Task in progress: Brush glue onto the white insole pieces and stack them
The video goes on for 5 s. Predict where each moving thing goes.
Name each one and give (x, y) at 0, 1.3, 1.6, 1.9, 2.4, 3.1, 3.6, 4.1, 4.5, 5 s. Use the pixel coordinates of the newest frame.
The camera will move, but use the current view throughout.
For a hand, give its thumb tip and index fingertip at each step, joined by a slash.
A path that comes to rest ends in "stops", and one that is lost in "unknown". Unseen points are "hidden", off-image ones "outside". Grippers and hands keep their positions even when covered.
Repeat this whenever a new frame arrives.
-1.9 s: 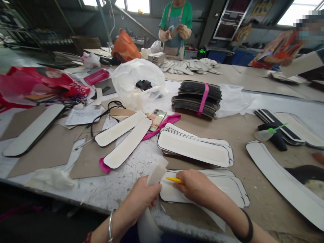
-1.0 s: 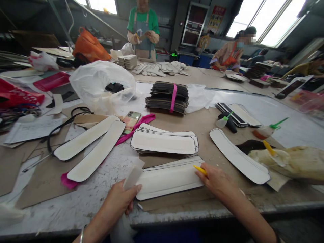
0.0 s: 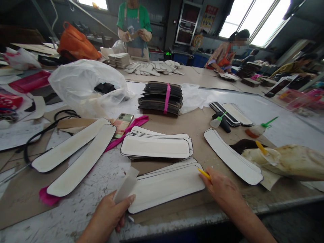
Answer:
yellow-handled glue brush: (208, 177) (206, 179) (206, 164) (205, 152) (177, 178) (203, 183) (174, 206) (209, 190) (154, 193) (157, 199)
bunch of thin white strips: (122, 199) (95, 204) (101, 185) (105, 156) (117, 197) (116, 202) (119, 196) (115, 200) (113, 205) (117, 210)
white black-edged insole piece: (166, 188) (160, 182) (160, 173) (159, 144) (156, 147) stops
thin white strip: (166, 189) (161, 183) (160, 173) (159, 145) (156, 147) stops
left hand: (135, 192)/(128, 203) (116, 186)/(117, 191) (121, 172)/(116, 184) (120, 145)/(116, 158) (134, 187)/(127, 208) (131, 196)/(126, 215) (135, 197)/(127, 216) (128, 195)/(125, 211) (128, 205)/(131, 222) (134, 209)/(139, 213)
right hand: (203, 175)/(205, 180) (192, 171)/(195, 182) unknown

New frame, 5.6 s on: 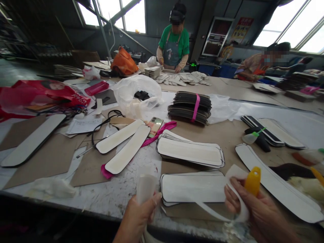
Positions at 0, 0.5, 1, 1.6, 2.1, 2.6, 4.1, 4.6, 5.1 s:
yellow-handled glue brush: (248, 196) (178, 182) (176, 182) (234, 191) (229, 187) (244, 192) (256, 214) (251, 208) (247, 179)
bunch of thin white strips: (145, 199) (151, 190) (154, 188) (155, 188) (157, 185) (157, 184) (147, 191) (146, 183) (154, 185)
white black-edged insole piece: (196, 188) (196, 188) (196, 188) (196, 188) (196, 188) (196, 188) (195, 195) (192, 186) (189, 154)
white black-edged insole piece: hidden hidden hidden hidden hidden hidden (199, 175) (196, 181) (193, 187)
thin white strip: (242, 209) (194, 203) (193, 200) (195, 190) (194, 190) (196, 190) (195, 196) (192, 187) (189, 154)
left hand: (163, 193)/(157, 201) (164, 182)/(158, 194) (168, 184)/(164, 190) (167, 185)/(161, 198) (168, 185)/(161, 196) (169, 186)/(163, 196) (161, 188)/(149, 207) (160, 174)/(153, 185) unknown
right hand: (228, 183)/(227, 184) (174, 189)/(179, 192) (172, 188)/(175, 188) (229, 189)/(230, 195) (224, 186)/(225, 189) (237, 188)/(237, 193) (233, 192)/(239, 207) (233, 182)/(235, 196) (236, 172)/(238, 182)

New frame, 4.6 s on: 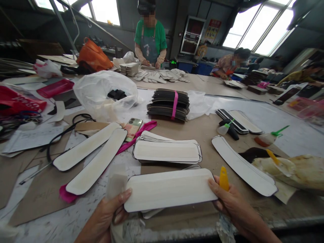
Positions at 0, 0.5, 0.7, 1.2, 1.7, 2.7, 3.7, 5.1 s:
yellow-handled glue brush: (224, 199) (221, 169) (211, 180) (218, 201) (190, 201) (189, 233) (208, 211) (216, 217)
bunch of thin white strips: (116, 199) (129, 197) (133, 197) (139, 204) (135, 207) (137, 206) (135, 200) hidden
white black-edged insole piece: (171, 190) (168, 154) stops
white black-edged insole piece: (176, 181) (174, 188) (173, 191) (180, 197) stops
thin white strip: (171, 190) (168, 155) stops
right hand: (208, 177)/(211, 190) (212, 165)/(214, 174) (207, 176)/(209, 184) (221, 186)/(207, 196) (176, 195)/(178, 200) (179, 225)/(176, 223) (201, 204)/(191, 201) (203, 202)/(205, 203)

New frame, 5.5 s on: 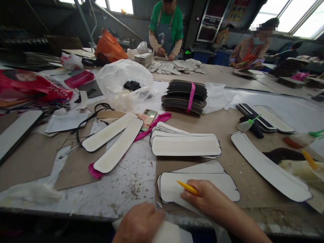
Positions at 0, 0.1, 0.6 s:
yellow-handled glue brush: (192, 190) (182, 183) (174, 179)
right hand: (185, 192)/(193, 200) (176, 187)/(181, 192) (172, 182)/(173, 187)

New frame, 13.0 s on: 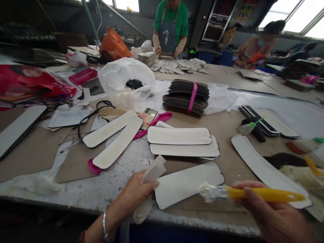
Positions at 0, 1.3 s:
left hand: (160, 182)/(157, 183) (154, 185)/(154, 189)

